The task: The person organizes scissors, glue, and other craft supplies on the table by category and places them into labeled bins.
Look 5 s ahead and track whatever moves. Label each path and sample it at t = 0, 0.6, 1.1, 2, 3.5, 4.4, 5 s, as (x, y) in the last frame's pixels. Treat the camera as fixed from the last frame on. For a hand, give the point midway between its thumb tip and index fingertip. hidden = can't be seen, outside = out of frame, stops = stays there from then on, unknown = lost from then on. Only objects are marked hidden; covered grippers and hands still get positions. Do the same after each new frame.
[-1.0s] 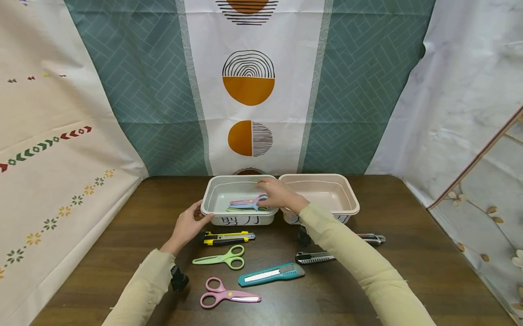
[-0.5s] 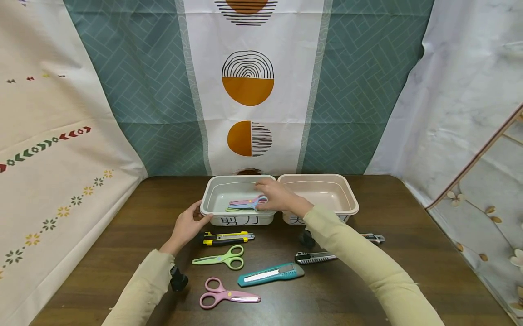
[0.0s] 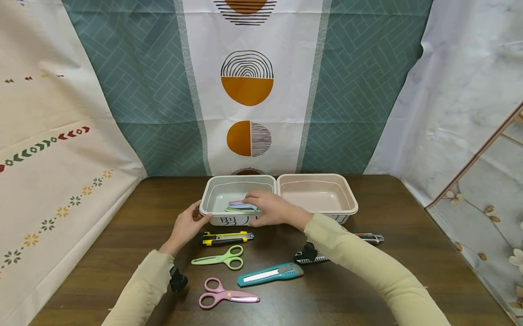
light green scissors: (221, 259) (221, 259) (221, 259) (220, 260) (222, 260) (234, 245) (241, 235)
right hand: (243, 214) (233, 244) (226, 257) (227, 264) (231, 264) (244, 248) (250, 237)

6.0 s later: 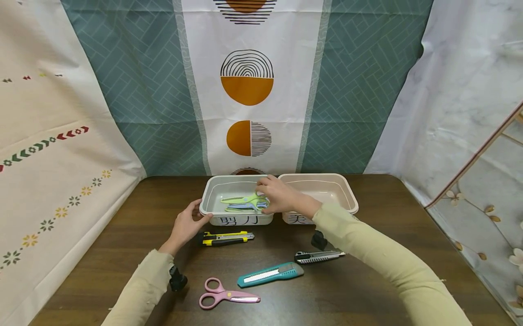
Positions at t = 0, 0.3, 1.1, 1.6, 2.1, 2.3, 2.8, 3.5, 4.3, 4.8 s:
right hand: (256, 202) (253, 198) (254, 195) (256, 198) (256, 200) (256, 200) (251, 198) (249, 199) (242, 242) (239, 278)

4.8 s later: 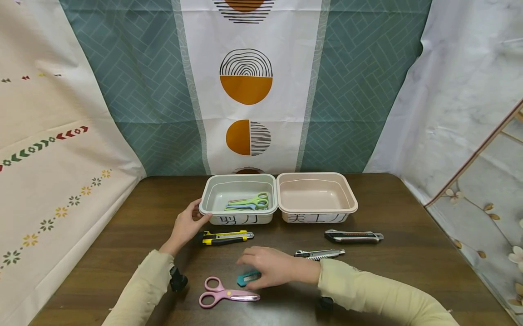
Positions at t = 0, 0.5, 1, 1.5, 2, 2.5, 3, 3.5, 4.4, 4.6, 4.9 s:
pink scissors: (228, 294) (228, 294) (228, 295) (228, 295) (228, 298) (228, 298) (231, 285) (233, 262) (239, 223) (241, 216) (244, 205)
right hand: (238, 277) (242, 300) (248, 302) (248, 299) (248, 299) (248, 299) (251, 286) (255, 262) (258, 227) (259, 220) (260, 212)

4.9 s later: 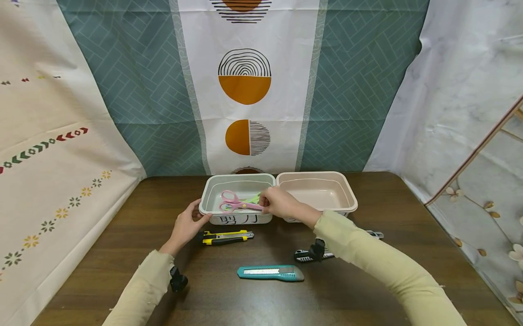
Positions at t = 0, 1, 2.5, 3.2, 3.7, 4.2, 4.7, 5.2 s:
right hand: (259, 211) (257, 200) (247, 198) (248, 210) (257, 233) (271, 261) (275, 277) (277, 277)

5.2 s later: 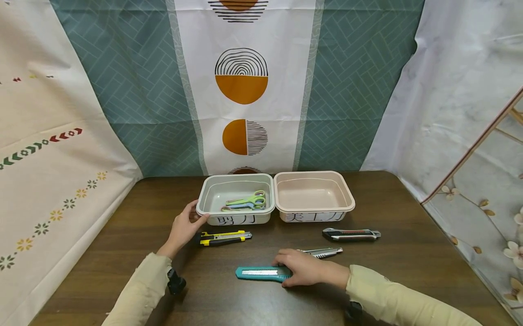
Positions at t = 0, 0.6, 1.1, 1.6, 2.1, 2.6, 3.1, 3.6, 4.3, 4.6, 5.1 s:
teal utility knife: (269, 273) (268, 275) (273, 259) (283, 232) (290, 213) (300, 202) (310, 193) (309, 192) (307, 200) stops
right hand: (275, 277) (277, 274) (284, 257) (294, 233) (300, 213) (310, 201) (320, 193) (318, 192) (314, 198) stops

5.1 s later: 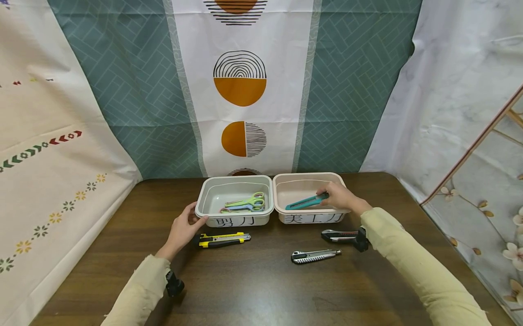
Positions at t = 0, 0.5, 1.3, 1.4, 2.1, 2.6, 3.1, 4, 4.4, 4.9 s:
right hand: (316, 201) (318, 197) (325, 194) (327, 196) (340, 214) (347, 230) (352, 236) stops

